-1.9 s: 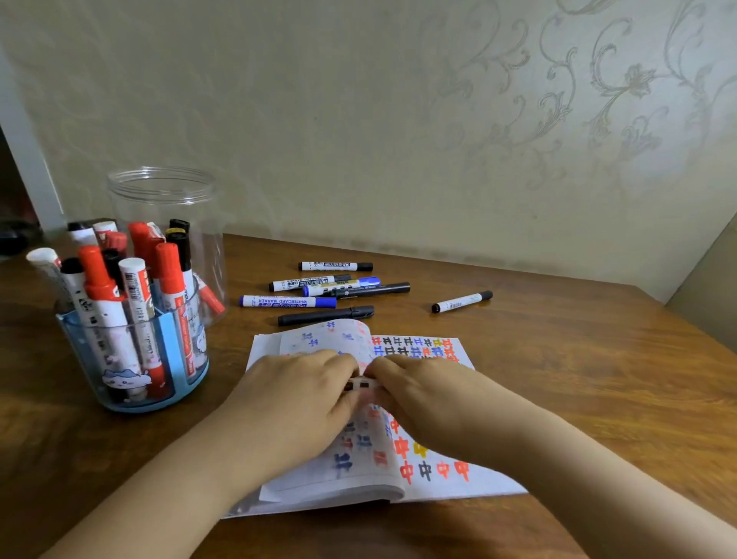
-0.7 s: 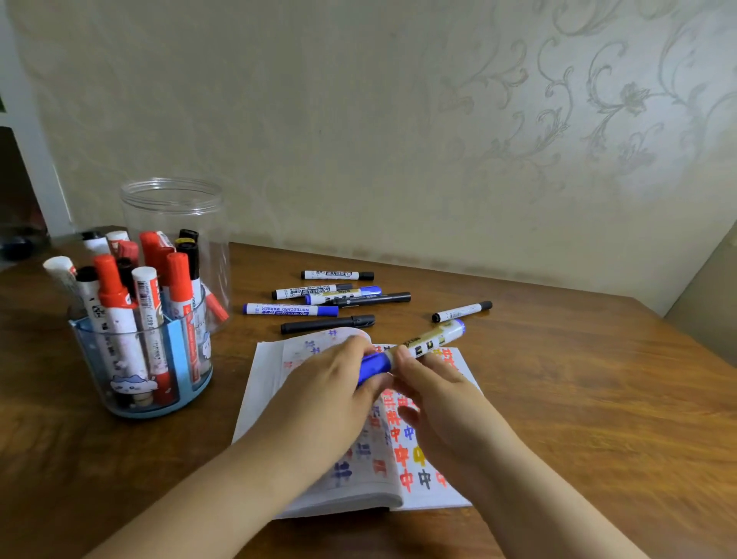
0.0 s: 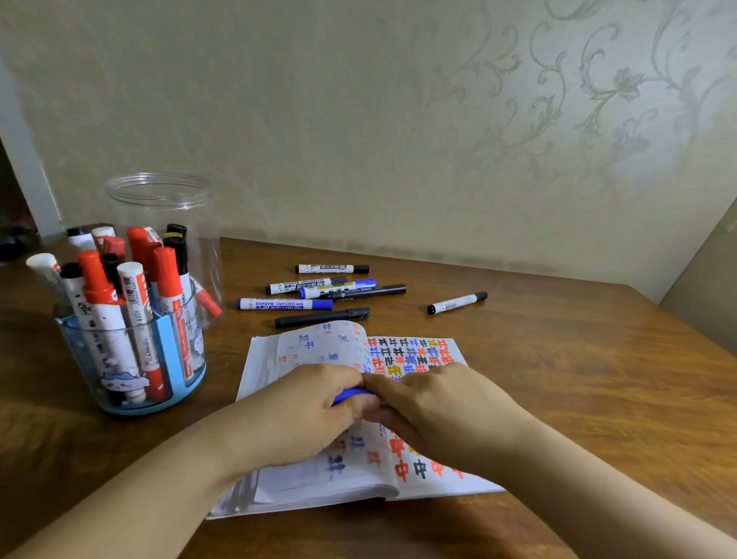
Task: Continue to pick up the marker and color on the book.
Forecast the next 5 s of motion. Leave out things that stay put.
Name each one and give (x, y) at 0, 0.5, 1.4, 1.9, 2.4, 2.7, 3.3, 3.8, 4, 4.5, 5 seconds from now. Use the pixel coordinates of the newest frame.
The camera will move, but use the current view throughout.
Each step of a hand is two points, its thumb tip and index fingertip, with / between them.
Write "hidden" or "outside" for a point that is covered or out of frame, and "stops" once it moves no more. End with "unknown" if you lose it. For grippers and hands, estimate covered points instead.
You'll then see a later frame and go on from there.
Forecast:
blue-capped marker with gold label: (380, 392) (482, 417) (557, 446) (549, 449) (551, 448) (551, 446) (536, 391) (454, 376) (461, 383) (434, 365) (244, 134)
left hand: (387, 395)/(390, 403) (400, 388)/(398, 386) (434, 419)/(430, 405) (433, 421)/(429, 410) (429, 424)/(427, 413) (429, 422)/(427, 409) (425, 390)/(427, 358) (421, 389)/(420, 377) (428, 398)/(429, 393) (407, 373)/(408, 368) (284, 315)/(281, 310)
right hand: (365, 407)/(365, 393) (459, 383)/(443, 381) (486, 427)/(521, 454) (486, 439)/(520, 463) (488, 438)/(521, 462) (487, 430)/(521, 455) (464, 388)/(486, 392) (429, 342)/(438, 373) (436, 360)/(453, 378) (428, 330)/(428, 361) (269, 117)/(265, 127)

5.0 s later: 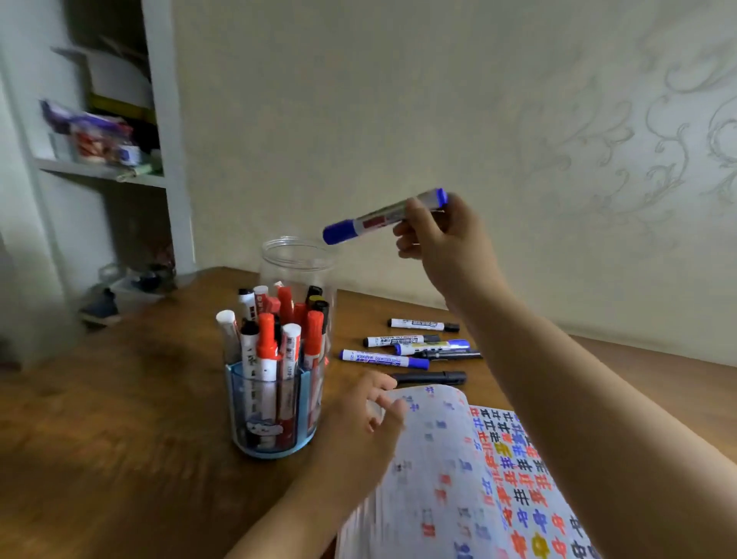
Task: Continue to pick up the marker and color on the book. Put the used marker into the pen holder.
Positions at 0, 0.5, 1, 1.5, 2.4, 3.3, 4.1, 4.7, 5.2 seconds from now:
blue-capped marker with gold label: (386, 216) (322, 318) stops
plain black marker: (424, 378) (424, 378) (406, 376) (421, 373) (495, 453) outside outside outside outside
left hand: (410, 383)/(403, 376) (377, 371)/(377, 370) (393, 386)/(398, 379) (406, 407)/(408, 387) (498, 443)/(495, 432) (615, 555)/(632, 550) outside (555, 498)/(549, 466) (544, 447)/(565, 418)
right hand: (411, 203)/(405, 210) (314, 249)/(319, 258) (431, 364)/(423, 365) (442, 379)/(432, 369) (553, 504)/(532, 459) (652, 526)/outside (635, 558)/outside (633, 539)/(664, 557) (694, 490)/(687, 516)

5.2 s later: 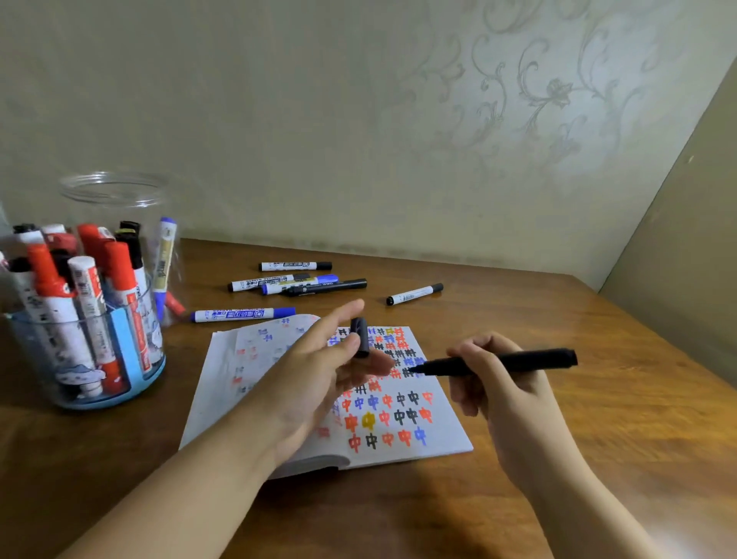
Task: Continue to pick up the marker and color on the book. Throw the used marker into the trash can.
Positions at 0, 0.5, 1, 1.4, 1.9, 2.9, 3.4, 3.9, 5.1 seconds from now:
plain black marker: (495, 363) (431, 356) (410, 354) (383, 364) (380, 378) outside hidden hidden hidden
left hand: (358, 336)/(375, 311) (341, 345)/(363, 343) (341, 364)/(359, 372) (333, 379)/(346, 371) (333, 395)/(345, 382) outside unknown
right hand: (455, 343)/(449, 362) (391, 343)/(394, 356) (391, 339)/(389, 360) (365, 353)/(368, 372) (361, 367)/(364, 387) outside unknown

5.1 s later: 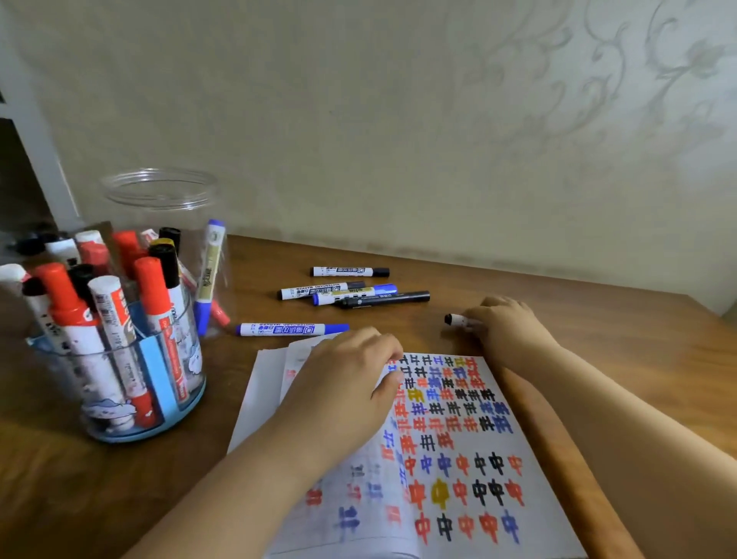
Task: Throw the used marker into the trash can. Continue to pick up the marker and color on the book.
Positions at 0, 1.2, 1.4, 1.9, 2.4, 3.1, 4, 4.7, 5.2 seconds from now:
slim white marker with black cap: (474, 322) (431, 420) (433, 417) (426, 427) (421, 417) (422, 398) (631, 513) (654, 515) (651, 518)
left hand: (407, 354)/(414, 339) (416, 405)/(438, 396) (434, 408)/(433, 392) (441, 416)/(453, 401) (434, 411)/(433, 390) (444, 400)/(428, 408) (499, 517)/(525, 514) (489, 475)/(502, 470) (446, 427)/(457, 417)
right hand: (472, 321)/(457, 307) (423, 426)/(408, 397) (435, 422)/(424, 414) (429, 435)/(413, 428) (425, 431)/(422, 403) (431, 407)/(421, 377) (534, 481)/(577, 518) (552, 487)/(593, 526) (533, 464)/(563, 491)

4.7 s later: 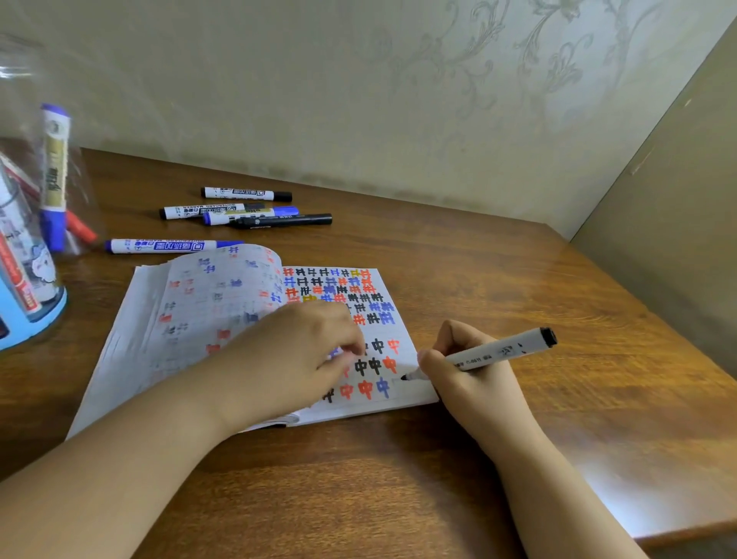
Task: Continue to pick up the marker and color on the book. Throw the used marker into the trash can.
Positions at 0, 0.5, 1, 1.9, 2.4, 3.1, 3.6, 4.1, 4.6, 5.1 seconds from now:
slim white marker with black cap: (481, 356) (472, 349) (482, 311) (419, 315) (222, 315) hidden hidden hidden hidden hidden
left hand: (364, 347)/(377, 344) (331, 316)/(343, 308) (356, 305)/(383, 284) (333, 339)/(344, 350) (126, 337)/(142, 325) unknown
right hand: (416, 353)/(441, 373) (394, 327)/(417, 345) (425, 285)/(438, 312) (358, 289)/(391, 330) (193, 271)/(199, 301) unknown

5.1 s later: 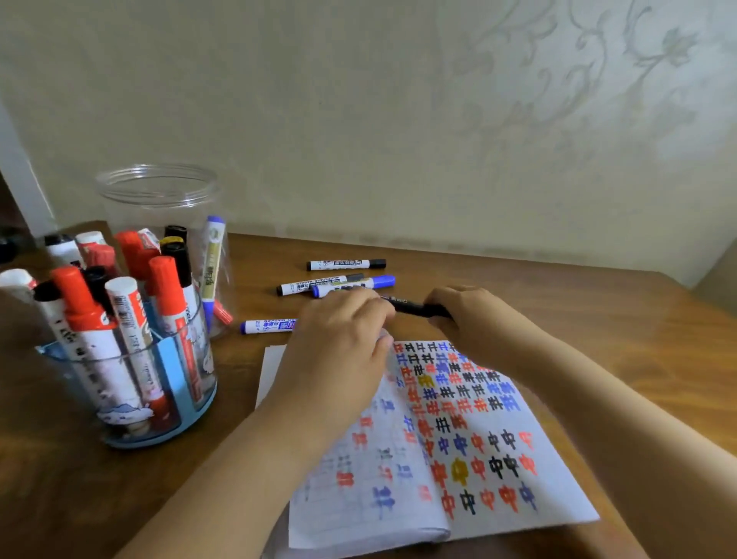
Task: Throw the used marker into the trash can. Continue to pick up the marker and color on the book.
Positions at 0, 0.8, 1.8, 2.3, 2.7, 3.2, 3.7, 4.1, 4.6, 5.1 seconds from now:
black marker with white lettering: (405, 307) (444, 411) (482, 442) (685, 491) (660, 483) (656, 487) (653, 486) (659, 484) (644, 427) (562, 370)
left hand: (387, 348)/(393, 321) (447, 406)/(438, 405) (509, 401)/(509, 419) (528, 502)/(543, 485) (502, 480)/(548, 482) (507, 477)/(549, 476) (508, 478)/(552, 471) (507, 479)/(553, 474) (499, 470)/(483, 443) (455, 380)/(471, 365)
right hand: (429, 311)/(423, 309) (437, 420)/(418, 376) (494, 415)/(466, 379) (578, 438)/(585, 473) (561, 460)/(596, 491) (557, 462)/(598, 497) (563, 471)/(597, 498) (566, 468)/(608, 498) (543, 410)/(576, 435) (487, 349)/(518, 376)

